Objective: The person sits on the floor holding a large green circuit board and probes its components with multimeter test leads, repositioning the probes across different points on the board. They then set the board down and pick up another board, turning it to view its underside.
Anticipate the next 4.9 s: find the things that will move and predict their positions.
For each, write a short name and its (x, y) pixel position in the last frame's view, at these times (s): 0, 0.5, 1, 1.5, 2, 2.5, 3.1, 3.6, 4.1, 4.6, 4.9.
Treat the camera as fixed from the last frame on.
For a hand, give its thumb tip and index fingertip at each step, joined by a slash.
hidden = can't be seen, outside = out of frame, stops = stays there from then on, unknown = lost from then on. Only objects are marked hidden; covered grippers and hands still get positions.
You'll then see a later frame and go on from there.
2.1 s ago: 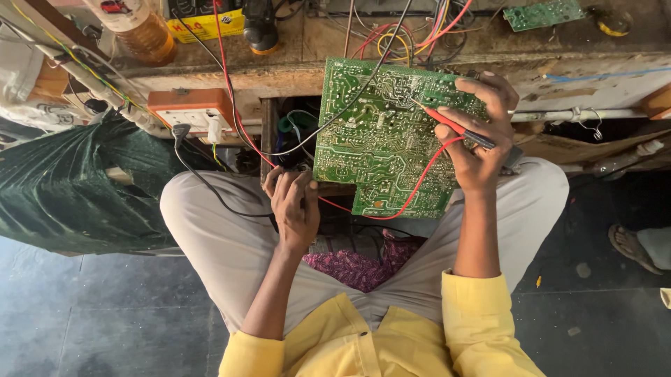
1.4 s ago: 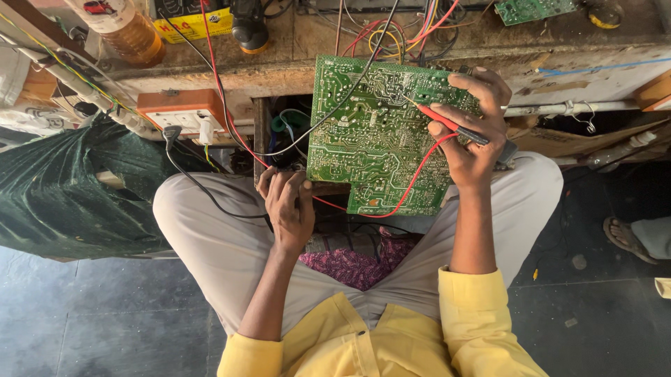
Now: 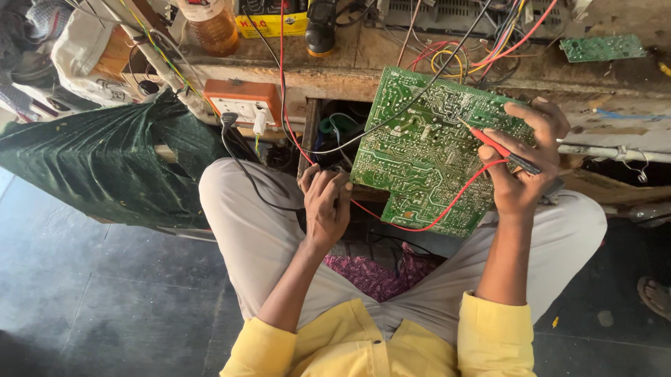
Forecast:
left hand: (347, 183)/(348, 175) (346, 183)/(346, 176) (347, 181)/(347, 174) (346, 183)/(347, 177) (346, 183)/(347, 178) (345, 183)/(346, 178) (346, 183)/(347, 179) (346, 183)/(346, 179) (347, 187)/(348, 176) (254, 142)/(244, 135) (237, 131)/(225, 131)
right hand: (475, 148)/(487, 130) (475, 147)/(487, 130) (476, 147)/(487, 129) (476, 149)/(488, 129) (476, 149)/(487, 129) (476, 148)/(488, 129) (477, 147)/(489, 129) (479, 144)/(491, 127) (485, 144)/(497, 126) (491, 145)/(503, 127) (489, 145)/(502, 129)

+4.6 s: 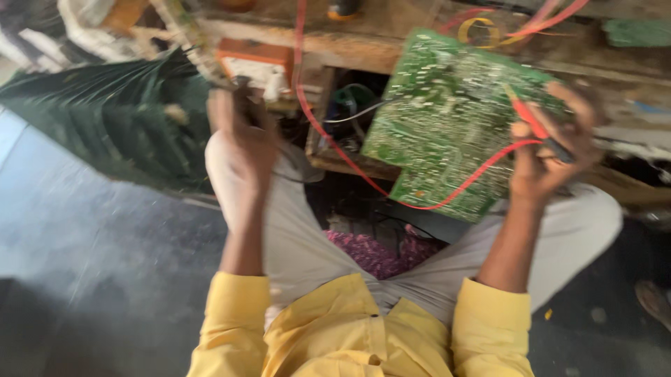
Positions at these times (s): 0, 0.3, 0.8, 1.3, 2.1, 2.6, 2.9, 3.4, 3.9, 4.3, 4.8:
red multimeter probe: (537, 128) (537, 128) (545, 130) (581, 152) (438, 239) (438, 239) (438, 239) hidden hidden hidden hidden
black power plug with cord: (241, 89) (240, 86) (207, 127) (211, 202) (251, 234) hidden hidden hidden hidden hidden hidden
left hand: (261, 102)/(251, 92) (244, 90)/(232, 88) (215, 124)/(210, 119) (216, 179)/(213, 178) (255, 224)/(254, 232) (264, 291)/(262, 293) (294, 285)/(280, 276) (325, 202)/(313, 200) (334, 196)/(327, 192) (316, 176)/(313, 160) (315, 197)/(317, 184)
right hand: (512, 123)/(528, 105) (511, 123)/(527, 106) (518, 123)/(536, 106) (554, 141)/(579, 127) (551, 298)/(580, 282) (479, 282)/(479, 286) (443, 271)/(443, 279) (425, 206)/(426, 219) (419, 211)/(422, 224) (479, 210)/(475, 224) (486, 214)/(488, 209)

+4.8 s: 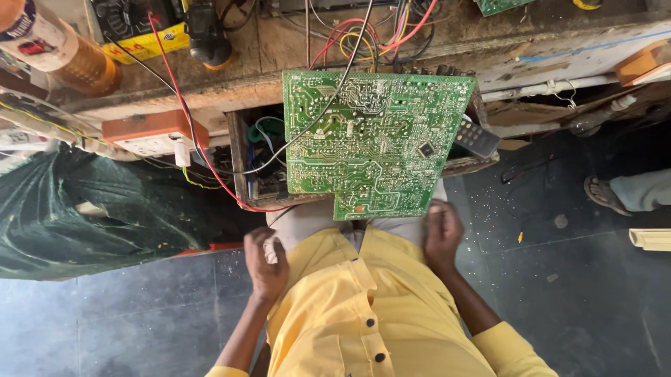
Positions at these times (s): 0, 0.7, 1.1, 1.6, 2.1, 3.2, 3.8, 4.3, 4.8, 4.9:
large green circuit board: (372, 141) (372, 141) (372, 141) (372, 141) (372, 141) (372, 142) (389, 170) (433, 177) (456, 199) (457, 198)
left hand: (278, 235)/(275, 224) (313, 233)/(315, 224) (312, 234)/(315, 224) (306, 226)/(305, 222) (269, 164)/(265, 151) (286, 158)/(286, 128) (290, 204)/(281, 194) (305, 213)/(300, 220) (346, 238)/(335, 253) (350, 239)/(338, 250)
right hand: (434, 198)/(434, 192) (420, 198)/(421, 187) (422, 198)/(421, 188) (423, 196)/(421, 187) (422, 196)/(422, 187) (437, 170)/(440, 156) (488, 183)/(470, 172) (578, 198)/(495, 155) (586, 149)/(532, 118) (583, 145)/(535, 112)

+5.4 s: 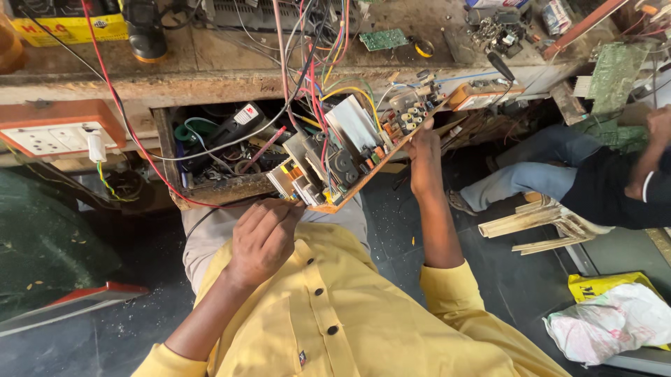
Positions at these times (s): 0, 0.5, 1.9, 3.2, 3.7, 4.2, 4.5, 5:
large green circuit board: (369, 157) (367, 155) (379, 173) (416, 117) (409, 107) (415, 105) (415, 104) (421, 126)
left hand: (292, 213)/(299, 206) (293, 215)/(299, 207) (272, 196)/(272, 194) (340, 201)/(342, 199) (348, 201)/(356, 197) (347, 197)/(355, 190) (348, 197)/(357, 189) (329, 193)/(327, 185)
right hand: (429, 110)/(397, 113) (429, 112)/(398, 111) (407, 144)/(421, 135) (402, 76)/(413, 66) (397, 98)/(407, 87) (398, 86)/(407, 76) (401, 83)/(409, 72) (436, 67)/(442, 51)

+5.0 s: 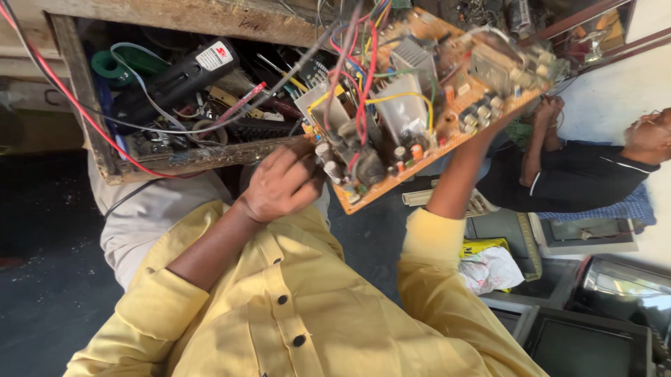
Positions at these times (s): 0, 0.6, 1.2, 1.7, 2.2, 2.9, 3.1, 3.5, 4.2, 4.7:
large green circuit board: (419, 115) (394, 163) (373, 147) (352, 149) (343, 153) (343, 156) (349, 150) (376, 132) (389, 142) (353, 132)
left hand: (314, 180)/(317, 173) (298, 141)/(283, 128) (295, 122)/(273, 111) (284, 113)/(260, 117) (278, 117)/(260, 117) (276, 120)/(265, 111) (279, 126)/(268, 108) (285, 127)/(274, 117) (285, 158)/(271, 141) (258, 145)/(245, 126)
right hand: (461, 57)/(470, 39) (497, 157)/(515, 155) (471, 165)/(474, 166) (434, 182)/(438, 184) (421, 181)/(424, 181) (415, 183)/(420, 181) (439, 180)/(441, 183) (471, 166)/(482, 162) (473, 151)/(485, 138) (425, 139)/(432, 125)

